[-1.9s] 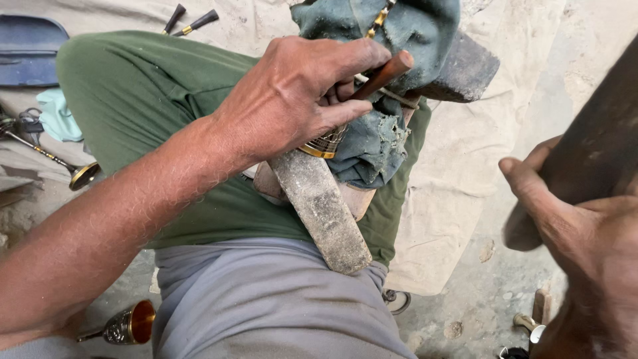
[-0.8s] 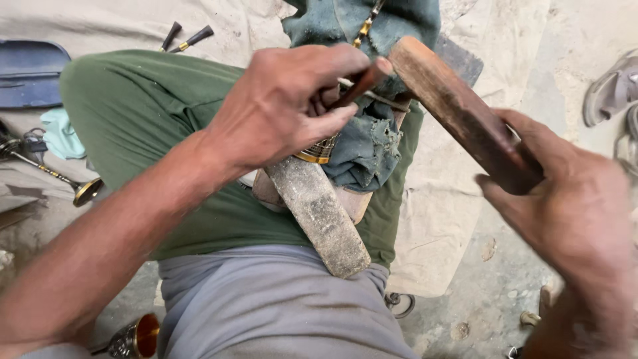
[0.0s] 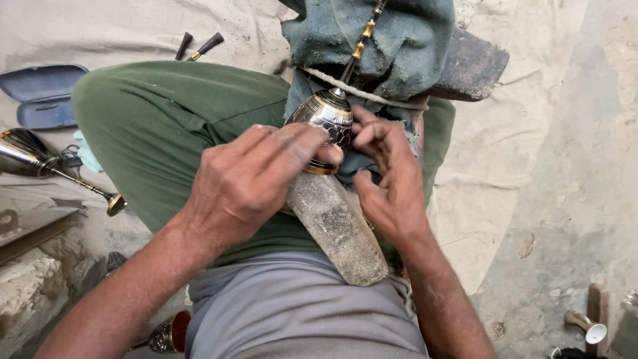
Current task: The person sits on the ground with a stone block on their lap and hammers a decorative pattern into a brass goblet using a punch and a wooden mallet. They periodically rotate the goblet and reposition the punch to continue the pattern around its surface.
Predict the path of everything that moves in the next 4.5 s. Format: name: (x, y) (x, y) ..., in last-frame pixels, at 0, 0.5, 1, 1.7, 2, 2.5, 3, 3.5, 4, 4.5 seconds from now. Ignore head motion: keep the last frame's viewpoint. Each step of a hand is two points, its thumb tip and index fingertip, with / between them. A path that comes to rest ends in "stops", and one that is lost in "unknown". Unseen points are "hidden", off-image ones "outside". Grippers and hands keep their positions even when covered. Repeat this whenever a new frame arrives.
dark wooden mallet stick: (411, 199) (411, 199) (411, 199) (414, 194) (414, 193) (592, 195) (610, 80) (491, 98) (613, 118) outside
reddish-brown punch: (321, 152) (278, 100) (296, 121) (286, 91) (316, 111) (332, 117) (337, 117) (338, 117) (336, 115) (352, 114)
black and gold engraved brass goblet: (327, 122) (321, 128) (326, 128) (324, 130) (323, 137) (322, 160) stops
left hand: (293, 160)/(314, 135) (288, 116)/(280, 84) (294, 132)/(301, 111) (299, 135)/(296, 90) (315, 145)/(318, 94) (331, 144)/(332, 87) (331, 149)/(330, 87) (334, 148)/(334, 87) (331, 146)/(334, 87) (349, 143)/(358, 84)
right hand: (358, 173)/(355, 142) (355, 165)/(372, 114) (313, 169)/(368, 111) (391, 173)/(439, 145) (392, 227)/(419, 194) (495, 200)/(521, 189) (593, 121)/(585, 91) (539, 169)/(548, 114) (524, 151)/(567, 98) (532, 170)/(566, 121)

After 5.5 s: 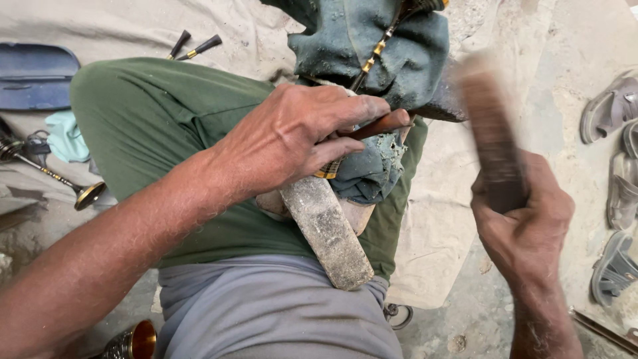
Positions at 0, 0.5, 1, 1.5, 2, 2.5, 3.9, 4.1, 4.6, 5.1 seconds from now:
dark wooden mallet stick: (492, 135) (552, 123) (549, 173) (546, 144) (556, 151) (535, 115) (562, 161) (562, 121) (480, 122) (481, 122)
reddish-brown punch: (377, 126) (377, 124) (376, 124) (376, 127) (377, 122) (378, 118) (377, 114) (375, 115) stops
left hand: (361, 155)/(383, 106) (363, 151)/(387, 105) (365, 150)/(391, 101) (359, 154)/(381, 115) (356, 149)/(386, 103) (360, 147)/(386, 98) (361, 142)/(388, 90) (357, 144)/(381, 95) stops
right hand: (485, 184)/(497, 162) (490, 177)/(509, 163) (489, 183)/(519, 163) (487, 183)/(507, 153) (499, 185)/(526, 154) (492, 173)/(511, 150) (504, 177)/(530, 149) (502, 160)/(518, 138) (498, 165)/(509, 146) (499, 167)/(510, 146)

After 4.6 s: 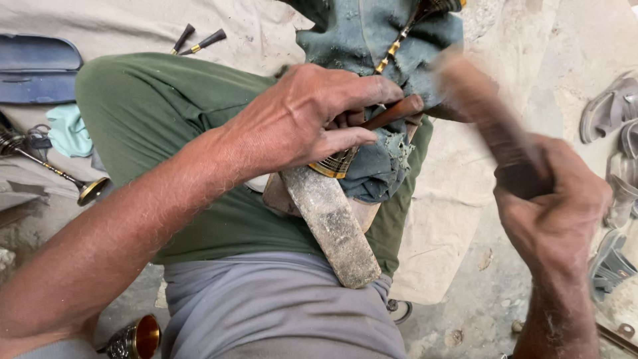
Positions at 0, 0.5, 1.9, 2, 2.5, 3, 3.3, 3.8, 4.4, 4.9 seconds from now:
dark wooden mallet stick: (493, 125) (495, 125) (485, 179) (533, 167) (555, 186) (491, 176) (476, 175) (417, 207) (422, 218) (422, 218)
reddish-brown punch: (389, 114) (385, 118) (383, 106) (388, 120) (393, 137) (396, 137) (394, 140) (190, 87) (406, 180) (358, 97)
left hand: (370, 144)/(396, 92) (368, 143)/(396, 96) (371, 139)/(393, 89) (374, 148)/(400, 100) (375, 159)/(406, 119) (376, 157)/(407, 119) (379, 157)/(411, 122) (177, 109)/(183, 76) (404, 198)/(429, 170) (366, 132)/(369, 81)
right hand: (508, 167)/(519, 149) (508, 169)/(521, 148) (457, 197)/(466, 168) (496, 206)/(512, 168) (472, 223)/(499, 199) (462, 241)/(493, 228) (459, 238)/(492, 228) (394, 214)/(401, 200) (588, 198)/outside (536, 158)/outside

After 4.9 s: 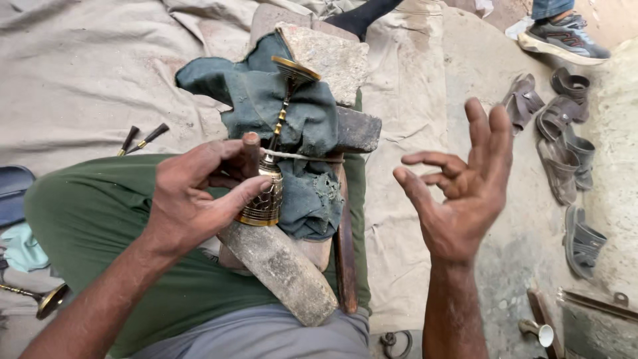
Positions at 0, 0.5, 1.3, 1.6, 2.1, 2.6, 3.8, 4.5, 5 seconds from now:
dark wooden mallet stick: (344, 239) (344, 239) (424, 222) (427, 160) (388, 151) (414, 147) (407, 127) (391, 131) (401, 125)
reddish-brown punch: (250, 160) (251, 148) (299, 144) (303, 149) (307, 154) (305, 152) (297, 151) stops
left hand: (265, 184)/(256, 146) (263, 180)/(253, 135) (292, 171)/(298, 129) (296, 173)/(306, 135) (293, 175)/(304, 138) (295, 172)/(305, 135) (291, 170)/(310, 133) (287, 173)/(298, 134) (287, 167)/(295, 133)
right hand: (402, 171)/(503, 117) (471, 187)/(583, 146) (388, 254)/(403, 216) (384, 214)/(395, 194) (393, 193)/(394, 176) (391, 194)/(396, 176) (390, 189)/(394, 167) (392, 186)/(394, 165) (391, 181)/(393, 162)

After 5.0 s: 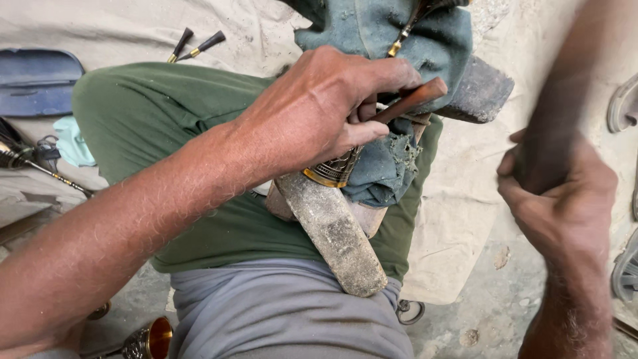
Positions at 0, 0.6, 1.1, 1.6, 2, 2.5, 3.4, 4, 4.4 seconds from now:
dark wooden mallet stick: (563, 100) (561, 110) (571, 111) (492, 102) (572, 154) (574, 113) (579, 129) (551, 90) (519, 111)
reddish-brown punch: (407, 103) (402, 98) (400, 96) (396, 104) (398, 96) stops
left hand: (386, 125)/(416, 81) (383, 129)/(417, 72) (381, 130)/(410, 69) (382, 126)/(400, 89) (380, 128)/(407, 70) (376, 126)/(398, 83) (375, 133)/(398, 72) (382, 129)/(407, 70) (377, 131)/(400, 70)
right hand: (502, 168)/(516, 145) (500, 157)/(514, 132) (500, 151)/(527, 115) (503, 159)/(514, 145) (523, 159)/(555, 124) (514, 144)/(530, 124) (507, 147)/(529, 113) (517, 157)/(534, 137) (513, 149)/(531, 135)

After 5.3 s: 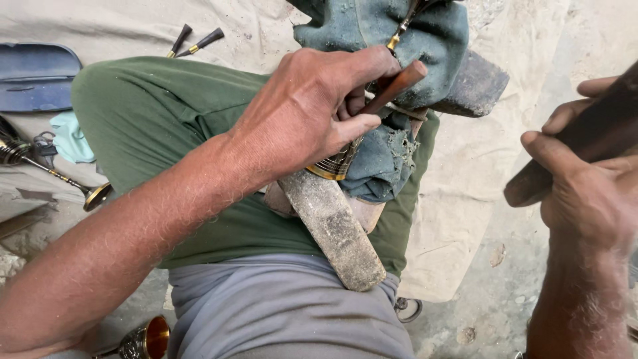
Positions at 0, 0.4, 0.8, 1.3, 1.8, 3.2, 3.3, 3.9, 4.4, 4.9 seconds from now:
dark wooden mallet stick: (583, 138) (553, 164) (560, 194) (562, 111) (588, 121) (486, 142) (552, 138) (541, 157) (585, 201) (484, 118)
reddish-brown punch: (391, 91) (372, 54) (384, 100) (392, 105) (397, 107) (391, 119) (377, 86) (350, 113) (358, 121) (361, 125)
left hand: (378, 123)/(396, 71) (374, 97)/(370, 55) (368, 139)/(391, 81) (376, 139)/(406, 80) (376, 136)/(406, 82) (379, 145)/(416, 96) (371, 138)/(397, 53) (343, 144)/(356, 93) (353, 150)/(361, 97) (350, 152)/(357, 100)
right hand: (531, 136)/(584, 94) (524, 147)/(567, 116) (532, 172)/(564, 127) (525, 174)/(570, 134) (582, 139)/(550, 144) (486, 210)/(511, 144) (472, 192)/(511, 147) (491, 206)/(521, 166) (510, 216)/(557, 182) (514, 191)/(529, 148)

